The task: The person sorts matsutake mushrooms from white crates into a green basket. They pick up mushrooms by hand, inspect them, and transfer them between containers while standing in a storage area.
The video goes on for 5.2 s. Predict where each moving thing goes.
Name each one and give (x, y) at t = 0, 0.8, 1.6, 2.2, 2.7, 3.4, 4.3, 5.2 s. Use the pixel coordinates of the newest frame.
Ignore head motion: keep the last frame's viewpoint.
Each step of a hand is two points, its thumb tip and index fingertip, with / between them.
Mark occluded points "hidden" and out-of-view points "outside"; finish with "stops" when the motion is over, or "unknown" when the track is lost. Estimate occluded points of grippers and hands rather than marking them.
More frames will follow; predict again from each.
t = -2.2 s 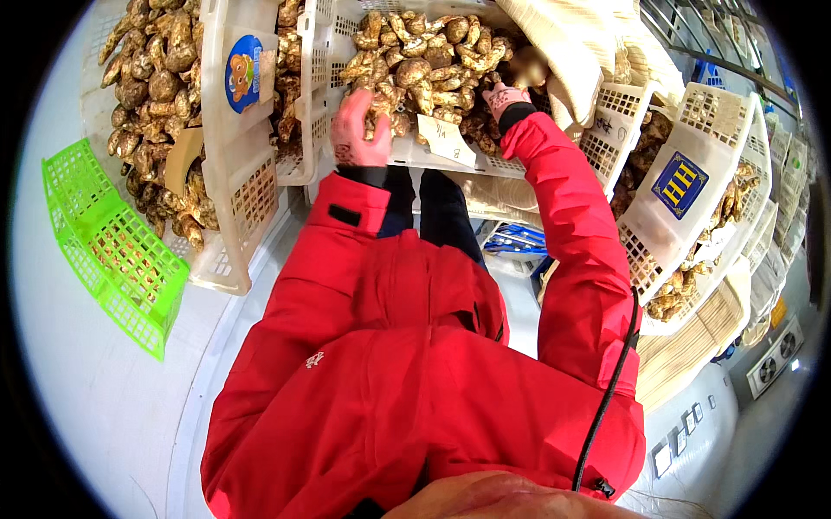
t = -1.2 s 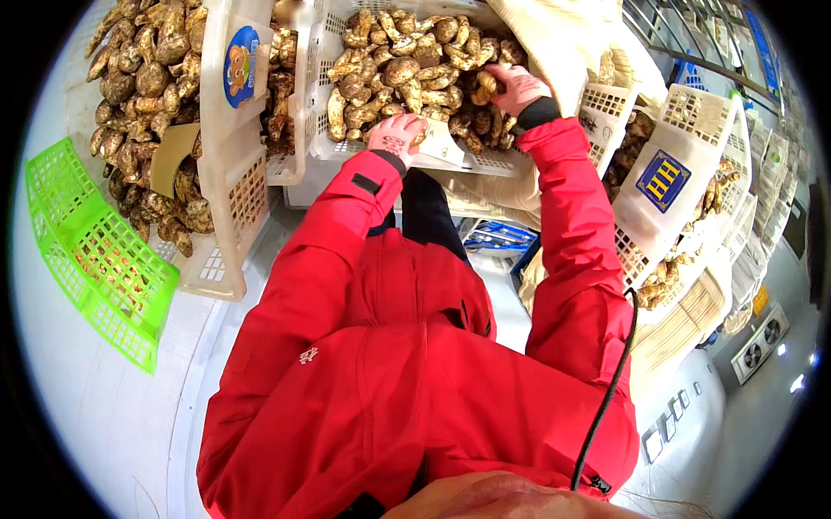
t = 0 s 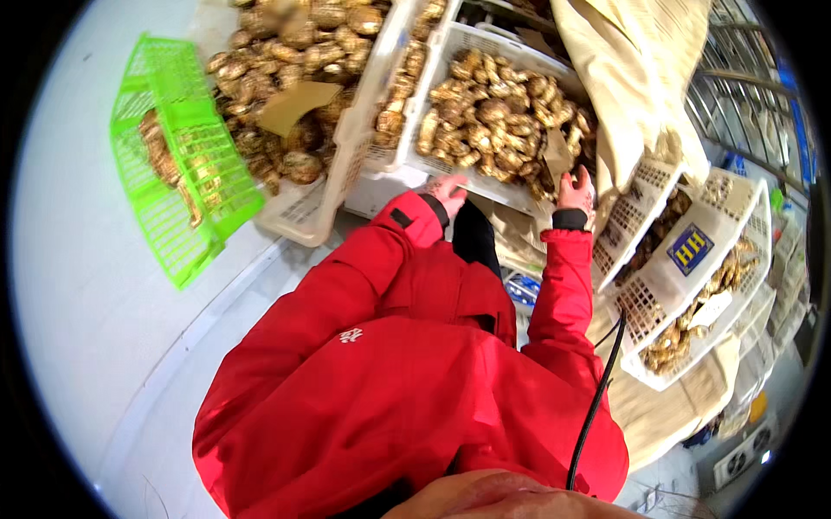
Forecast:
white crate of mushrooms with yellow sticker: (500, 119) (480, 127) (442, 149) stops
curved matsutake mushroom: hidden hidden outside outside (118, 106) (170, 101) stops
left hand: (462, 193)/(463, 182) (412, 200)/(418, 182) (347, 319)/(363, 292) (132, 269)/(132, 241) (133, 239)/(129, 215) (139, 213)/(134, 192) (144, 194)/(148, 173) (145, 194)/(148, 174)
right hand: (564, 175)/(582, 168) (537, 76)/(531, 67) outside outside (119, 105)/(97, 99) outside outside outside

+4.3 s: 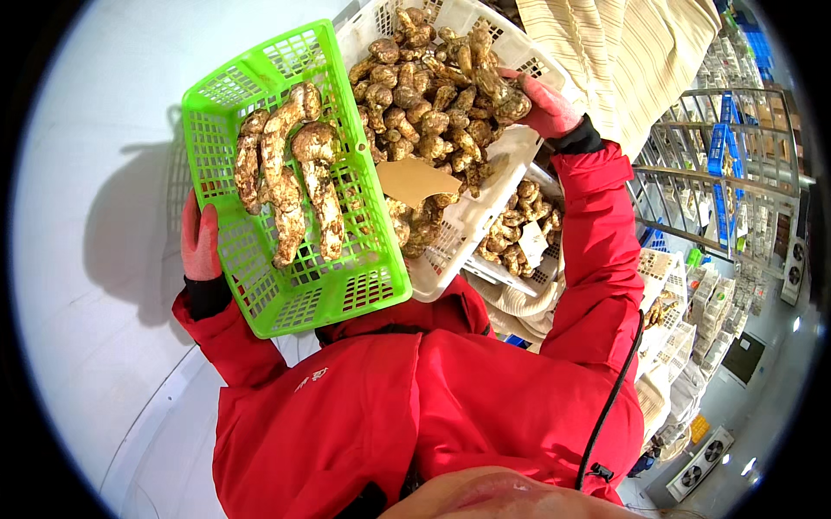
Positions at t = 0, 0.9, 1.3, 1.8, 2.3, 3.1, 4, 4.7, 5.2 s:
brown-capped matsutake mushroom: hidden hidden hidden hidden hidden (499, 58) (325, 265) stops
left hand: (207, 210)/(207, 184) (207, 210)/(205, 185) (210, 217)/(209, 191) (208, 216)/(208, 191) (208, 219)/(206, 194) (208, 232)/(209, 210) (214, 239)/(211, 210) (194, 239)/(211, 210) (282, 263)/(279, 258)
right hand: (524, 82)/(499, 77) (446, 61)/(437, 50) (443, 66)/(436, 47) (478, 65)/(475, 50) (430, 62)/(417, 44) (548, 61)/(539, 42) (441, 97)/(423, 70) (497, 64)/(498, 45) (574, 227)/(572, 221)

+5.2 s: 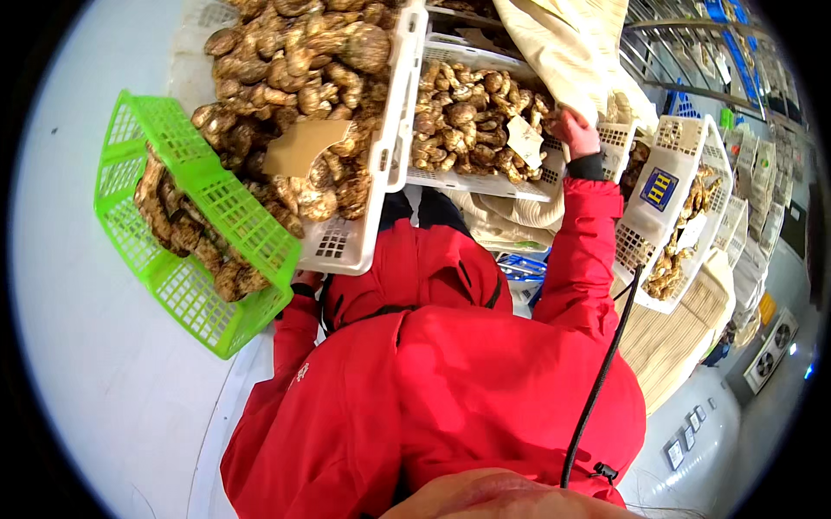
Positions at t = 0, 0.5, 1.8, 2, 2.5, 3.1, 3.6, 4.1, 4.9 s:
white crate of mushrooms with yellow sticker: (474, 119) (471, 121) (463, 156) (465, 173) (453, 218) (441, 224) (447, 223) (444, 217) (443, 215)
left hand: (270, 260)/(269, 255) (426, 201)/(428, 200) (427, 220)/(432, 224) (427, 236)/(431, 245) (403, 275)/(411, 279) (405, 274)/(411, 275) (408, 275)/(412, 278) (408, 268)/(410, 274) (410, 267)/(413, 270)
right hand: (564, 110)/(560, 103) (515, 96)/(519, 83) (514, 105)/(523, 104) (512, 122)/(523, 124) (501, 180)/(508, 171) (454, 130)/(447, 125) (467, 119)/(465, 111) (515, 127)/(514, 115) (527, 147)/(531, 131)

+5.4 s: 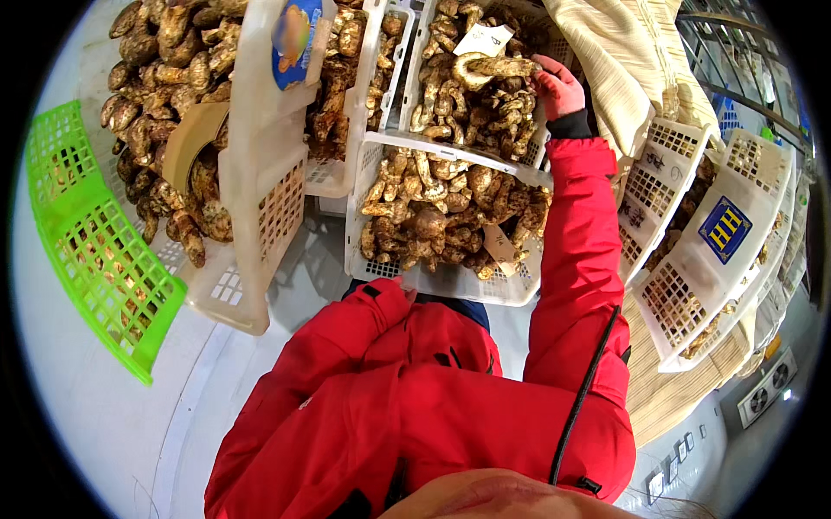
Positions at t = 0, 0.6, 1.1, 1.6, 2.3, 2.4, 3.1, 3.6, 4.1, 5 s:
white crate of mushrooms with yellow sticker: (448, 218) (445, 223) (445, 225) (430, 223) (441, 221) (444, 221) (454, 211) (462, 223) (459, 216) (434, 225)
left hand: (395, 279)/(401, 281) (385, 283)/(395, 289) (390, 287)/(399, 287) (390, 287)/(398, 285) (396, 288)/(400, 287) (395, 284)/(401, 281) (400, 259)/(408, 253) (407, 254)/(415, 249) (397, 271)/(403, 268) (388, 284)/(394, 282)
right hand: (542, 72)/(538, 58) (555, 63)/(566, 65) (485, 79)/(480, 70) (430, 108)/(435, 109) (471, 83)/(462, 95) (488, 81)/(468, 97) (330, 1)/(326, 10) unknown

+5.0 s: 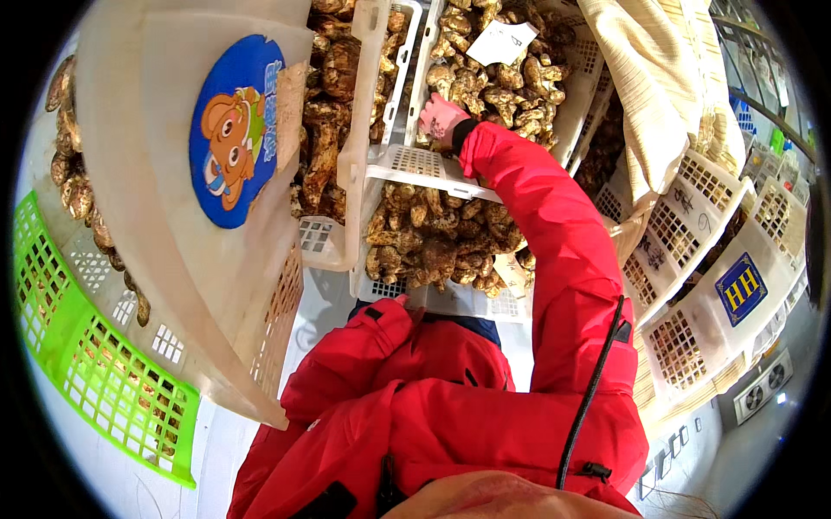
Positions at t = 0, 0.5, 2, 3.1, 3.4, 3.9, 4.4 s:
white crate of mushrooms with yellow sticker: (444, 236) (457, 234) (469, 261) (469, 261) (483, 224) (463, 229) (459, 236)
thick matsutake mushroom: (427, 127) (473, 86) (488, 178) (120, 431) (101, 423) hidden hidden
left hand: (395, 295)/(401, 292) (400, 291)/(407, 289) (403, 181)/(434, 158) (353, 309)/(366, 284) (354, 262)/(349, 247) (368, 267)/(352, 253) (365, 276)/(352, 265)
right hand: (435, 128)/(436, 125) (491, 83)/(489, 73) (578, 204)/(551, 199) (77, 412)/(67, 369) unknown

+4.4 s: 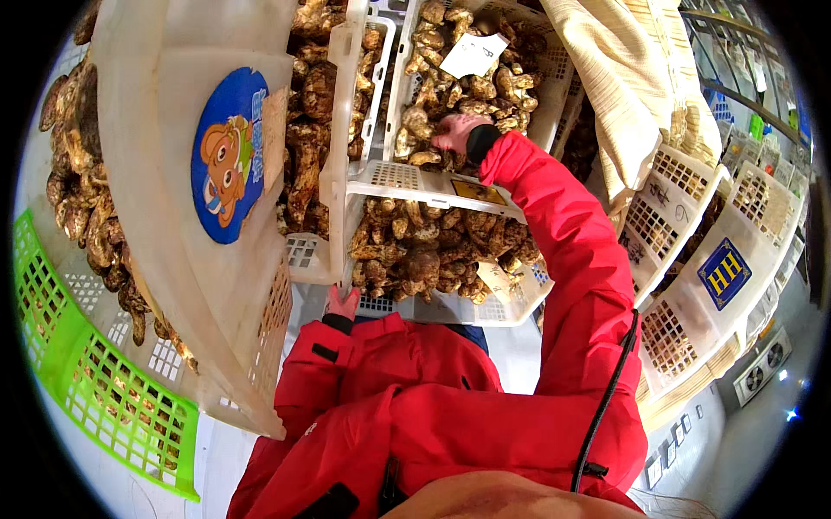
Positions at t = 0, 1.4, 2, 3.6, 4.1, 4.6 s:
white and brown cardboard label: (474, 54) (472, 43) (506, 52) (506, 52) (506, 52) (484, 51)
right hand: (447, 117)/(454, 98) (479, 57)/(504, 50) (537, 90)/(522, 91) (461, 95)/(470, 91) (507, 91)/(510, 83) (496, 72)/(503, 68)

